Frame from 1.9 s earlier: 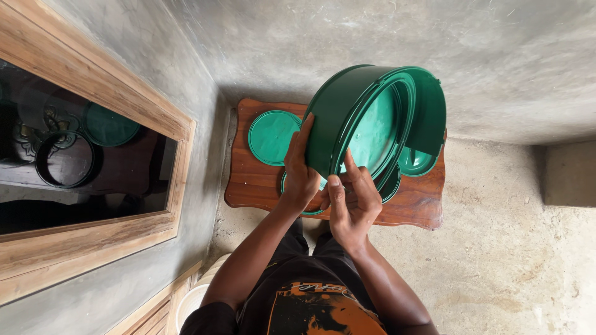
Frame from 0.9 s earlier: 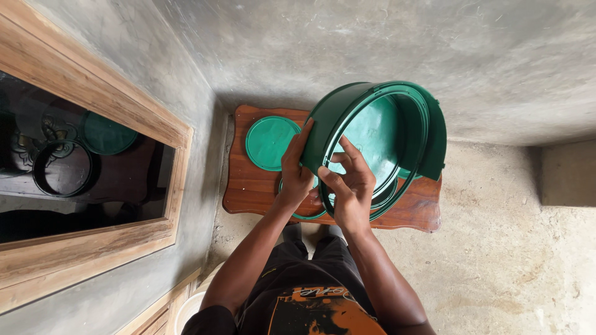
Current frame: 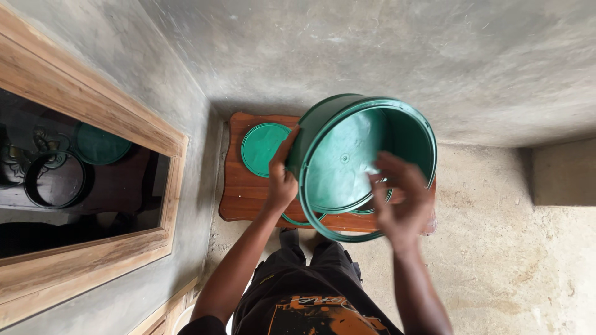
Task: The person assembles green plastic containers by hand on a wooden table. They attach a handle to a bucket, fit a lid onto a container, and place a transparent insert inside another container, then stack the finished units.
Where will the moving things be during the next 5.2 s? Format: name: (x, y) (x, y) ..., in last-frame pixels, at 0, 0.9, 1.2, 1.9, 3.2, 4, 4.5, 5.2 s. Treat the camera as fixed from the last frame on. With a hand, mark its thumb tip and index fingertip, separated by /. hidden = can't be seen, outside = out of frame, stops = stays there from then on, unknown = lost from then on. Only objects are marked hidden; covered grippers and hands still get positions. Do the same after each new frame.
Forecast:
green round container with side opening: (359, 156) (347, 172) (349, 180) (344, 193) (332, 196) (338, 173) (332, 183) (329, 185)
green plastic rim ring: (367, 170) (354, 195) (353, 203) (346, 212) (332, 213) (341, 187) (337, 199) (332, 201)
left hand: (306, 154)/(297, 129) (295, 166)/(289, 139) (296, 168)/(292, 141) (269, 177)/(301, 139) (330, 171)/(333, 142) (290, 149)/(297, 128) (318, 153)/(324, 128) (321, 159)/(326, 133)
right hand: (373, 176)/(379, 161) (394, 144)/(397, 125) (390, 148)/(377, 127) (377, 165)/(356, 136) (358, 173)/(339, 142) (391, 169)/(381, 131) (383, 179)/(366, 136) (376, 162)/(355, 137)

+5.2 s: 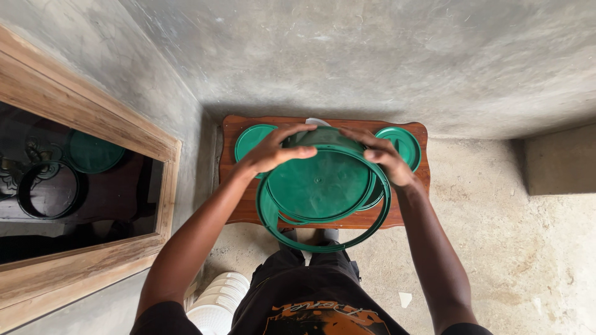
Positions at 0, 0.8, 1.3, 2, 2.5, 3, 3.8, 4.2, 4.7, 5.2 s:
green round container with side opening: (320, 181) (326, 189) (327, 191) (327, 177) (318, 183) (317, 198) (315, 198) (321, 178) (315, 186) (313, 188)
left hand: (312, 155)/(316, 129) (308, 149)/(316, 133) (307, 151)/(315, 134) (294, 144)/(300, 126) (317, 155)/(324, 126) (327, 161)/(329, 143) (325, 160)/(327, 143) (292, 162)/(296, 126) (298, 168)/(305, 135) (304, 167)/(307, 138)
right hand: (366, 157)/(344, 132) (369, 140)/(353, 137) (369, 141)/(351, 136) (375, 162)/(366, 128) (355, 169)/(342, 134) (342, 163)/(328, 142) (341, 163)/(326, 141) (370, 152)/(356, 129) (339, 152)/(331, 131) (326, 156)/(320, 137)

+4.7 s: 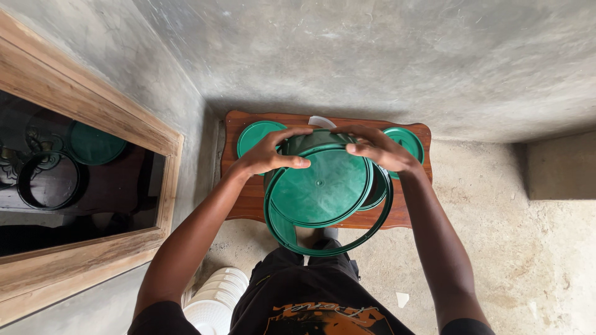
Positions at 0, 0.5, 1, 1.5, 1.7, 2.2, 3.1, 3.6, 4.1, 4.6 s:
green round container with side opening: (320, 185) (318, 187) (317, 188) (309, 168) (310, 165) (309, 165) (322, 140) (320, 147) (317, 139) (321, 148)
green plastic rim ring: (329, 198) (326, 201) (325, 201) (315, 171) (313, 167) (311, 167) (323, 124) (320, 136) (320, 137) (326, 149)
left hand: (304, 167)/(311, 133) (310, 166)/(313, 136) (312, 163)/(313, 137) (270, 132)/(278, 118) (263, 131)/(272, 120) (261, 131)/(271, 125) (283, 174)/(263, 144) (285, 158)/(268, 137) (286, 171)/(284, 169) (280, 171)/(277, 170)
right hand: (346, 152)/(337, 130) (332, 155)/(326, 136) (330, 155)/(324, 135) (368, 156)/(356, 121) (367, 156)/(361, 123) (368, 148)/(357, 126) (359, 160)/(354, 152) (352, 176)/(350, 159) (338, 179)/(345, 164) (365, 174)/(369, 159)

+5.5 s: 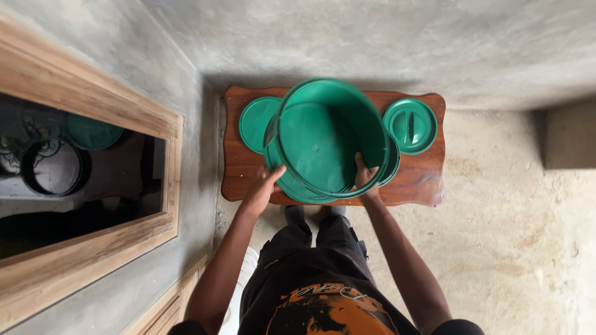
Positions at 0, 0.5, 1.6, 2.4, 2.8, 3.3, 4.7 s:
green round container with side opening: (325, 142) (260, 167) (263, 149) (261, 152) (252, 142) (256, 118) (305, 128)
green plastic rim ring: (332, 138) (260, 163) (265, 145) (262, 147) (253, 135) (258, 110) (312, 122)
transparent curved plastic panel: hidden (344, 115) (329, 107) (326, 107) (321, 104) (348, 105) (347, 124)
left hand: (283, 167)/(282, 160) (244, 202)/(242, 193) (257, 176)/(254, 172) (255, 178)/(253, 174) (245, 173)/(239, 166) (242, 157)/(232, 153) (254, 149)/(260, 143)
right hand: (357, 155)/(357, 151) (307, 197)/(312, 173) (334, 135)/(339, 135) (333, 130)/(336, 132) (342, 123)/(337, 123) (375, 106)/(374, 104) (390, 113)/(362, 92)

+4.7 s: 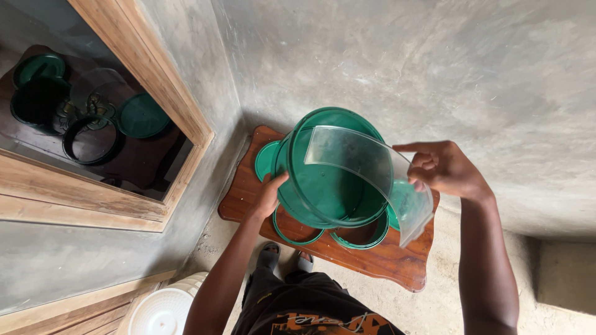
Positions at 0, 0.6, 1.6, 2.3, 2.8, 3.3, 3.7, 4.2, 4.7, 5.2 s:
green round container with side opening: (333, 169) (314, 133) (314, 120) (319, 124) (338, 137) (337, 135) (338, 132) (344, 134) (354, 139) (365, 140)
green plastic rim ring: (341, 167) (320, 118) (320, 106) (326, 110) (347, 125) (347, 122) (348, 122) (355, 121) (366, 129) (378, 130)
transparent curved plastic panel: (377, 169) (411, 149) (358, 207) (353, 223) (351, 212) (356, 188) (357, 174) (355, 166) (357, 168) (361, 174)
left hand: (285, 173)/(290, 170) (288, 152)/(293, 150) (290, 153)/(293, 145) (289, 151)/(295, 143) (305, 162)/(310, 159) (302, 165)/(305, 156) (307, 169)/(312, 160) (320, 169)/(323, 160) (322, 173)/(326, 164) (332, 181)/(333, 168)
right hand: (414, 171)/(396, 149) (444, 156)/(447, 151) (348, 239)/(339, 235) (340, 246)/(322, 248) (332, 236)/(315, 232) (352, 203)/(345, 197) (356, 183)/(360, 173) (363, 175)/(371, 166) (360, 182)/(371, 161) (364, 189)/(374, 183)

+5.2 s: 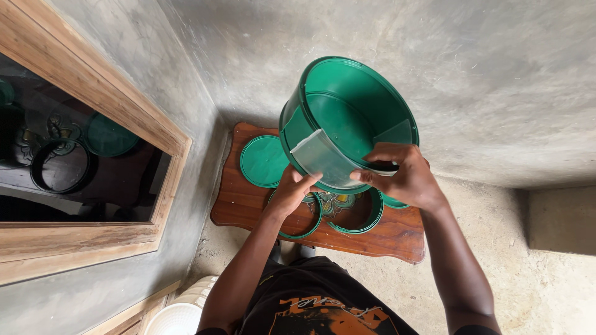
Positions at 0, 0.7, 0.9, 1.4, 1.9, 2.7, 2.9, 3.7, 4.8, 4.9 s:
green round container with side opening: (346, 125) (353, 129) (353, 125) (366, 129) (368, 128) (371, 131) (365, 131) (350, 132) stops
green plastic rim ring: (359, 113) (364, 114) (364, 110) (382, 120) (380, 119) (388, 124) (383, 123) (371, 115) (363, 108) (363, 107)
transparent curved plastic panel: (348, 161) (344, 166) (344, 162) (346, 163) (346, 162) (348, 159) (344, 159) (354, 150) (354, 142) (355, 139)
left hand: (320, 172)/(319, 157) (321, 182)/(325, 157) (323, 183)/(328, 157) (337, 188)/(332, 152) (341, 188)/(332, 153) (319, 161)/(327, 143) (318, 160)/(320, 141) (328, 155)/(321, 135) (295, 136)/(311, 136) (297, 135)/(312, 135)
right hand: (352, 178)/(362, 170) (347, 173)/(370, 172) (349, 170)/(363, 164) (350, 162)/(354, 151) (349, 158)/(352, 141) (352, 156)/(357, 139) (354, 164)/(356, 148) (374, 137)/(365, 136) (405, 135)/(402, 136) (407, 129)/(401, 130)

